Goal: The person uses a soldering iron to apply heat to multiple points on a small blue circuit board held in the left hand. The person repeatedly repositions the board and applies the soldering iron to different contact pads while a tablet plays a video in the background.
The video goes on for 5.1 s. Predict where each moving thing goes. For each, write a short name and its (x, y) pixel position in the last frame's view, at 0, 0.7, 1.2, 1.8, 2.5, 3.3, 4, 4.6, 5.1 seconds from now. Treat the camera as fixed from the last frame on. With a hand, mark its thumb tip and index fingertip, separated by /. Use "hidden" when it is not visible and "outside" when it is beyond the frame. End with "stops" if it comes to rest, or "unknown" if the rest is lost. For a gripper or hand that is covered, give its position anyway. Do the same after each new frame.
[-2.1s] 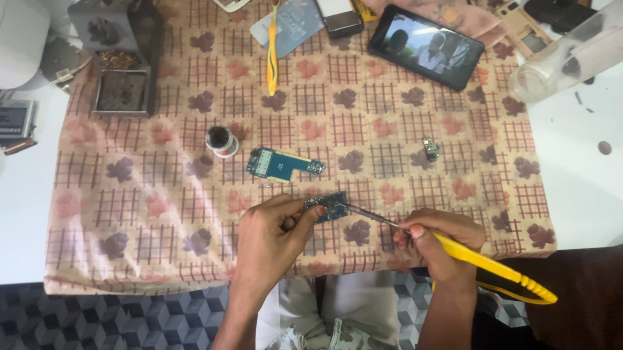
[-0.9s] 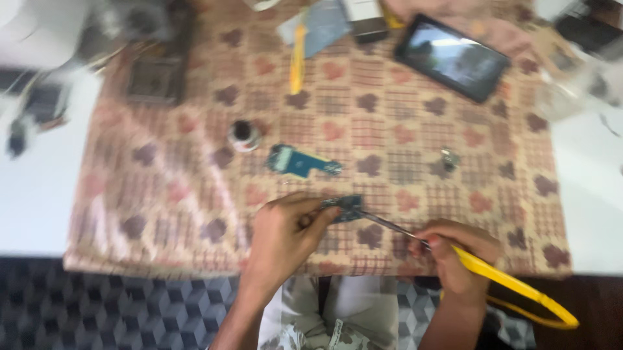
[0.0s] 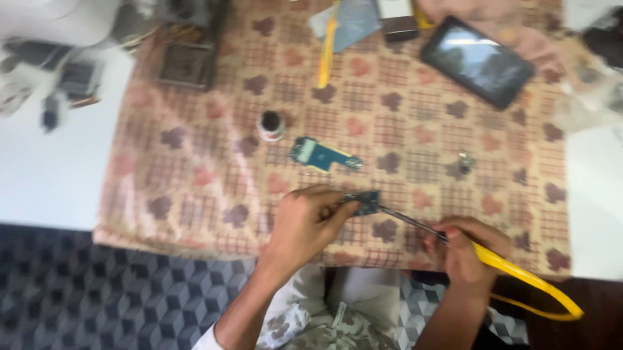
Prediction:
yellow soldering iron: (481, 253) (485, 258) (480, 256) (483, 263) (492, 263) (489, 265) (490, 263) (435, 310) (452, 293)
right hand: (453, 231)/(444, 226) (455, 233)/(445, 226) (451, 232)/(437, 226) (450, 238)/(437, 234) (464, 238)/(445, 236) (465, 236)/(450, 233) (465, 235)/(450, 230) (417, 290)/(428, 282) (417, 298)/(420, 290)

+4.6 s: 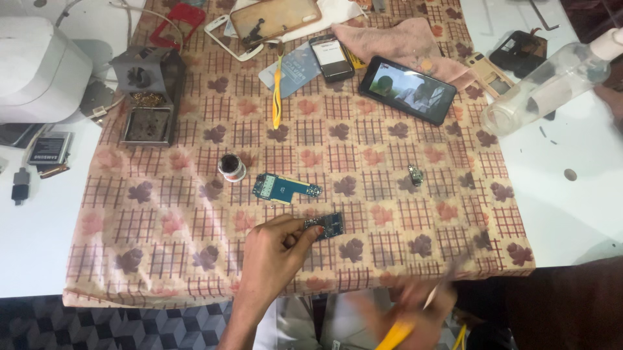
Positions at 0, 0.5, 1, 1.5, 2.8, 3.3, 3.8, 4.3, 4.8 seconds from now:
yellow soldering iron: (407, 323) (418, 302) (429, 281) (441, 258) (434, 244) (432, 261) (436, 266) (428, 259) (431, 266)
right hand: (386, 306)/(397, 296) (387, 314)/(390, 305) (404, 298)/(396, 291) (433, 256)/(431, 225) (410, 235)/(415, 224) (413, 252)/(424, 248) (412, 252)/(423, 251) (408, 248)/(420, 248) (406, 252)/(419, 249)

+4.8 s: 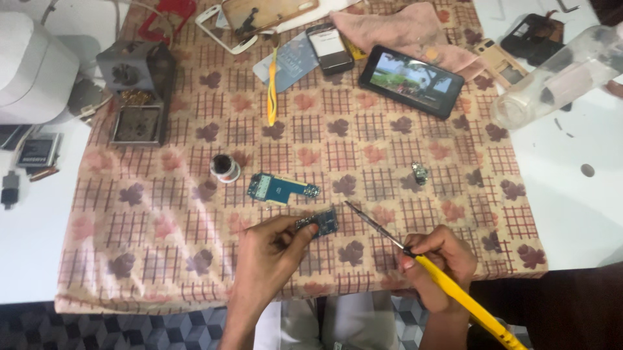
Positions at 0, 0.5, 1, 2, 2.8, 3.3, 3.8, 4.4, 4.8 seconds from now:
left hand: (312, 229)/(307, 237) (309, 226)/(306, 227) (312, 228)/(307, 218) (310, 230)/(302, 218) (309, 231)/(304, 223) (314, 232)/(307, 218) (313, 230)/(305, 225) stops

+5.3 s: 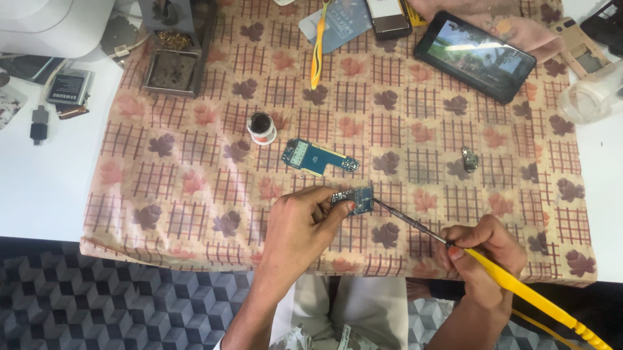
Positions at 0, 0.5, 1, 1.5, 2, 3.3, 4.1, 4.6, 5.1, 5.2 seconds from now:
yellow soldering iron: (484, 262) (486, 262) (486, 265) (481, 258) (485, 261) (484, 261) (543, 152) (532, 126) (498, 234) (498, 239)
left hand: (348, 207)/(342, 200) (349, 206)/(342, 199) (349, 205)/(343, 199) (350, 205)/(342, 197) (348, 203)/(343, 195) (349, 202)/(342, 197) (347, 202)/(336, 203) (346, 200)/(330, 206) (349, 203)/(337, 209) (346, 204)/(335, 208)
right hand: (455, 248)/(468, 246) (460, 245)/(468, 241) (456, 250)/(468, 247) (459, 249)/(467, 245) (456, 249)/(468, 245) (454, 247)/(467, 244) (517, 136)/(538, 127) (502, 106)/(527, 100) (509, 211)/(474, 219) (500, 216)/(470, 223)

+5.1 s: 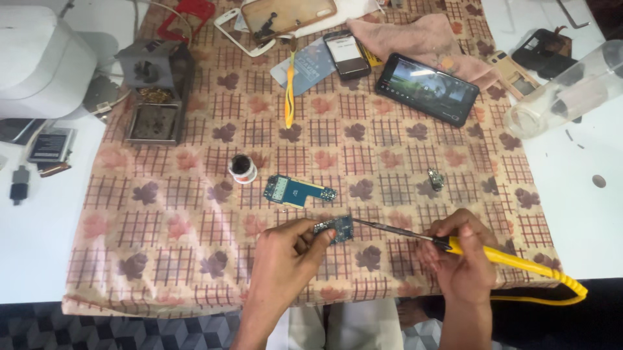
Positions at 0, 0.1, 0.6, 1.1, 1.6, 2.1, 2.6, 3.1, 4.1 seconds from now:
yellow soldering iron: (467, 249) (468, 254) (447, 267) (452, 274) (450, 275) (453, 276) (456, 278) (453, 271) (461, 277)
left hand: (329, 233)/(319, 240) (327, 234)/(318, 239) (327, 233)/(321, 232) (324, 229)/(319, 224) (324, 229)/(321, 223) (326, 230)/(321, 223) (326, 228)/(321, 232) (325, 229)/(322, 229) (326, 229)/(324, 225)
right hand: (473, 227)/(445, 237) (467, 233)/(443, 241) (426, 262)/(434, 250) (429, 268)/(432, 260) (423, 270)/(432, 262) (424, 261)/(434, 261) (421, 264)/(435, 262) (426, 259)/(436, 257) (434, 262)/(441, 259)

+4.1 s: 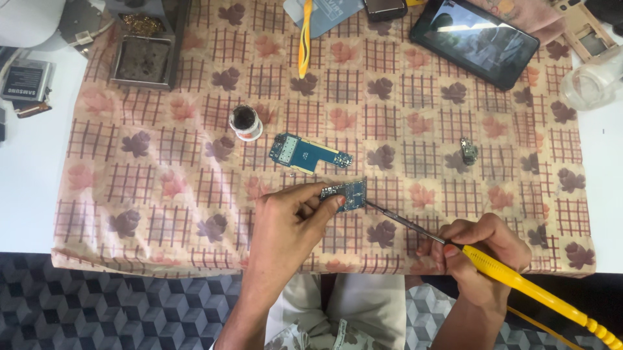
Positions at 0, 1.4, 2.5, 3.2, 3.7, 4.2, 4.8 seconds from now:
small blue circuit board: (347, 195) (345, 195) (346, 194) (342, 195) (332, 198) (346, 191) (351, 190)
yellow soldering iron: (484, 262) (466, 263) (467, 258) (475, 256) (485, 262) (483, 257) (482, 256)
left hand: (337, 199)/(333, 195) (336, 197)/(326, 209) (339, 194)/(325, 214) (335, 198)/(320, 187) (324, 202)/(316, 199) (338, 200)/(330, 187) (342, 195)/(335, 193)
right hand: (453, 243)/(463, 241) (433, 246)/(446, 241) (434, 242)/(444, 234) (437, 256)/(448, 239) (447, 243)/(459, 240) (441, 239)/(453, 235) (450, 239)/(459, 237)

